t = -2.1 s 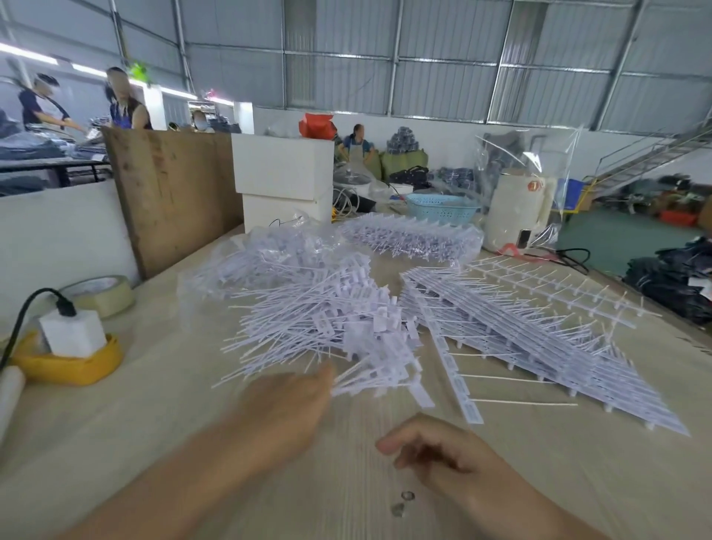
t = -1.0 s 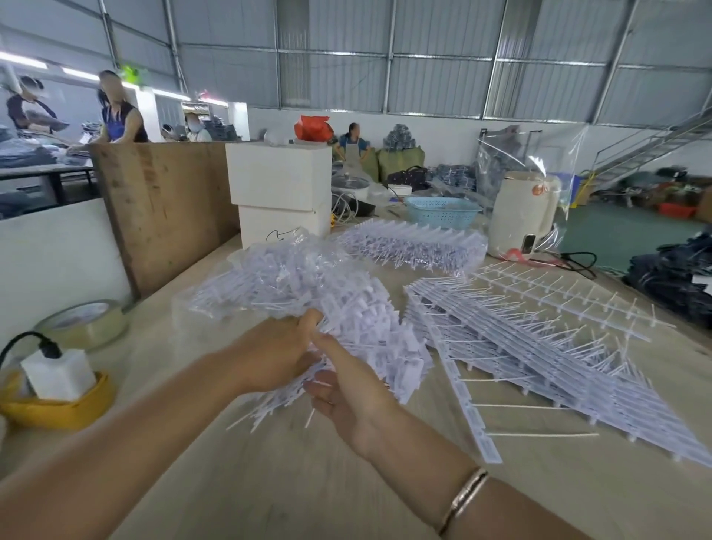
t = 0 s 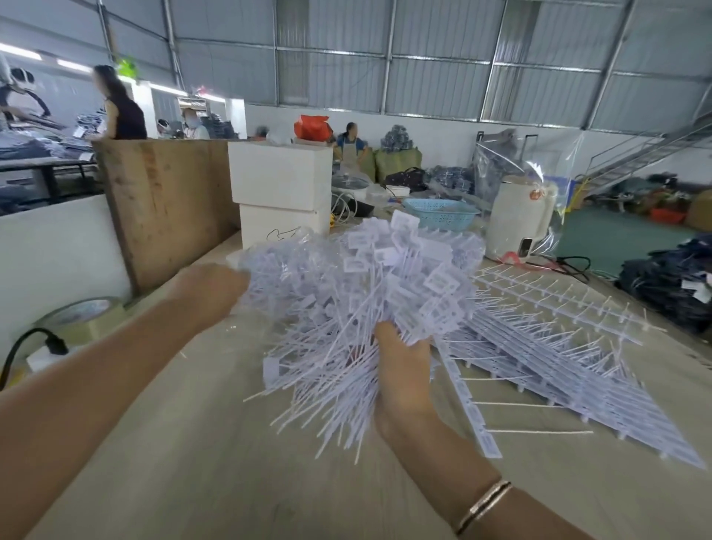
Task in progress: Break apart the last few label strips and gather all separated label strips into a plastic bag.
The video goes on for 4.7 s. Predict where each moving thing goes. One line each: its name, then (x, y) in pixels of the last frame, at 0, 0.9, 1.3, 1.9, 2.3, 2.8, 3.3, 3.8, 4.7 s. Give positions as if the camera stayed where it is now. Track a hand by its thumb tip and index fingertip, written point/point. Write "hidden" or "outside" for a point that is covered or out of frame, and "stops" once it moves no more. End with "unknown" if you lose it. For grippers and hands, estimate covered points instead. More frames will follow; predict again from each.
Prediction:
clear plastic bag of labels: (284, 276) (273, 249) (280, 258) (283, 252) (289, 262) (265, 260) stops
bunch of white stemmed labels: (384, 306) (282, 294) (264, 293) (299, 272) hidden hidden hidden hidden hidden
bunch of white stemmed labels: (306, 351) (306, 351) (306, 351) (306, 351) (306, 351) (355, 345) (354, 330) (349, 325) (413, 261)
left hand: (229, 282)/(236, 281) (267, 194)/(282, 200) (270, 182)/(285, 187) (291, 214)/(309, 223) (286, 262)/(298, 240) (334, 336)/(294, 324) (328, 344)/(313, 323) (332, 351)/(325, 337) (278, 336)/(304, 352)
right hand: (374, 325)/(396, 311) (280, 306)/(276, 301) (258, 315)/(273, 304) (244, 275)/(276, 283) (290, 296)/(293, 306) (364, 385)/(365, 408) (343, 310)/(340, 333) (326, 328)/(327, 338) (412, 268)/(420, 262)

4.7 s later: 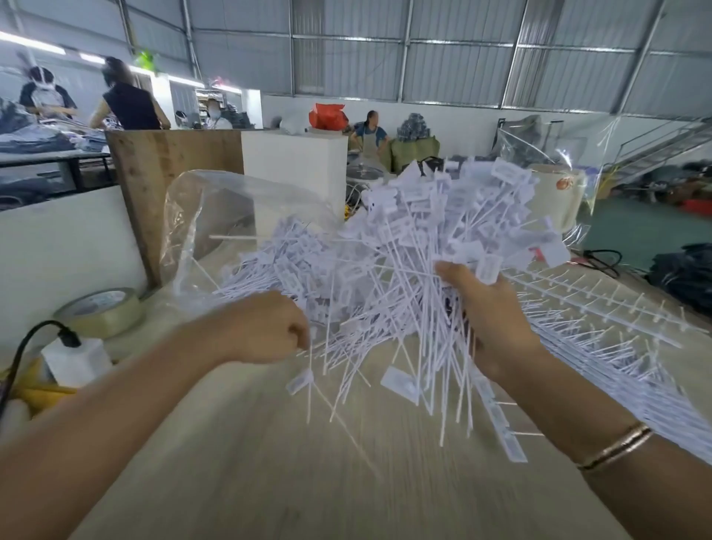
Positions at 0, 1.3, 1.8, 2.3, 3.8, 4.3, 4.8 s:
clear plastic bag of labels: (261, 256) (296, 266) (329, 235) (314, 239) (297, 266) (295, 263) (297, 261)
bunch of white stemmed labels: (434, 256) (327, 251) (327, 242) (328, 234) hidden hidden hidden
small bunch of white stemmed labels: (362, 334) (362, 334) (362, 334) (362, 334) (346, 320) (343, 306) (323, 271)
left hand: (290, 333)/(317, 349) (307, 210)/(312, 211) (305, 214)/(306, 218) (314, 260)/(310, 271) (342, 340)/(343, 326) (315, 358)/(313, 345) (311, 366)/(329, 358)
right hand: (433, 263)/(441, 257) (319, 251)/(325, 258) unknown

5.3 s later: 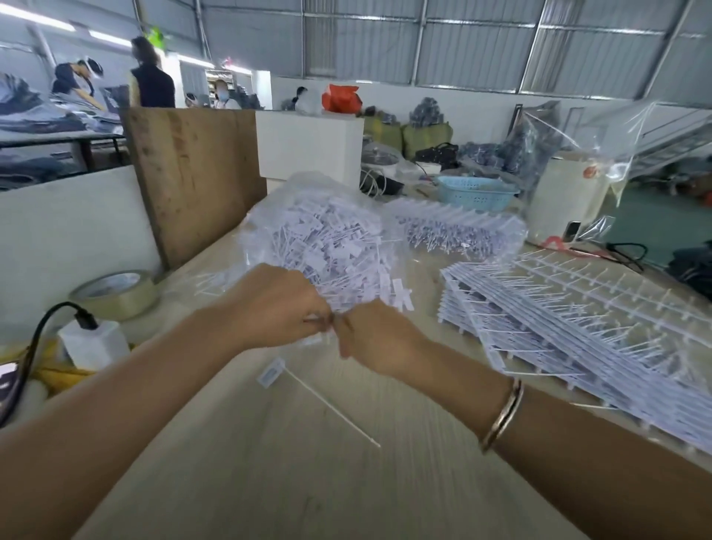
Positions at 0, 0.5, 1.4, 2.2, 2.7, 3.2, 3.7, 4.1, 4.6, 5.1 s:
clear plastic bag of labels: (319, 247) (325, 256) (324, 273) (320, 267) (322, 269) (325, 263) (322, 269) (315, 271) (318, 272) (319, 263)
single white stemmed label: (317, 395) (403, 403) hidden hidden hidden hidden hidden hidden hidden hidden
left hand: (335, 315)/(328, 314) (321, 302)/(296, 318) (286, 283)/(260, 245) (369, 376)/(338, 310) (295, 332)/(293, 282) (229, 299)/(287, 275) (235, 300)/(284, 295) (339, 353)/(330, 354) (366, 373)/(386, 355) (269, 345)/(281, 340)
right hand: (336, 315)/(349, 343) (395, 407)/(428, 422) (400, 280)/(421, 274) (344, 282)/(362, 283) (413, 265)/(410, 258) (447, 203)/(437, 220) (385, 295)/(409, 323) (354, 320)/(356, 327) (398, 313)/(379, 309) (325, 360)/(295, 354)

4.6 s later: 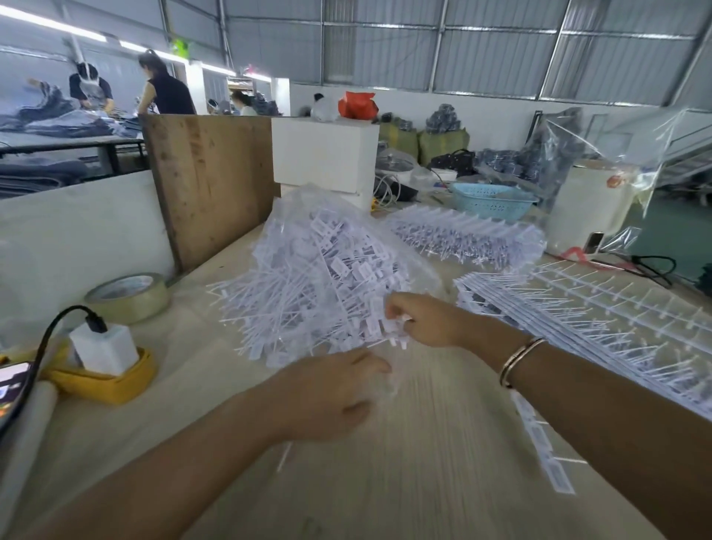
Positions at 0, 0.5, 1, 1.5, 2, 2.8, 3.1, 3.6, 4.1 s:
clear plastic bag of labels: (328, 281) (329, 272) (334, 279) (331, 282) (326, 284) (335, 295) (333, 293) (329, 287) (332, 299)
left hand: (374, 389)/(395, 371) (276, 356)/(288, 350) (309, 418)/(288, 420) (379, 361)/(357, 372) (402, 395)/(429, 386) (387, 403)/(420, 396) (383, 408)/(418, 404) (373, 378)/(406, 372) (270, 418)/(290, 409)
right hand: (409, 325)/(390, 320) (332, 373)/(302, 365) (303, 342)/(300, 333) (422, 352)/(432, 333) (375, 311)/(363, 293) (428, 420)/(440, 404) (430, 362)/(433, 361) (366, 290)/(362, 260) (469, 356)/(437, 310)

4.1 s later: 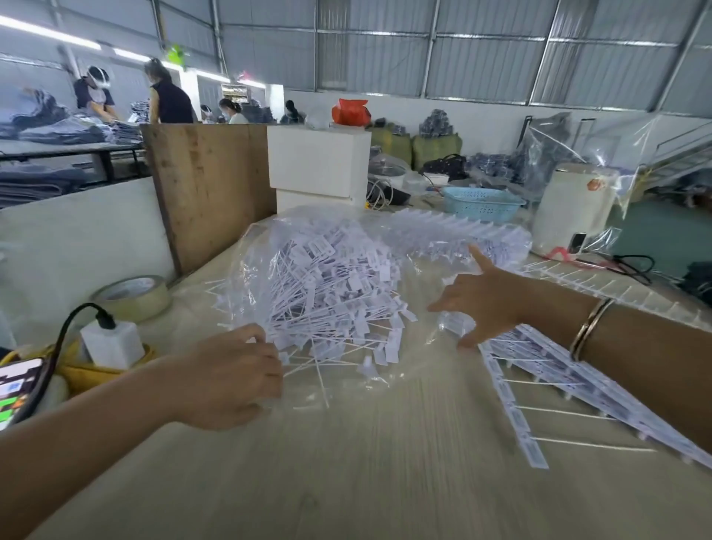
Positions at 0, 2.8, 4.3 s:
left hand: (268, 404)/(286, 397) (256, 295)/(262, 298) (344, 346)/(350, 313)
right hand: (453, 347)/(425, 306) (444, 310)/(444, 321) (415, 392)/(411, 351)

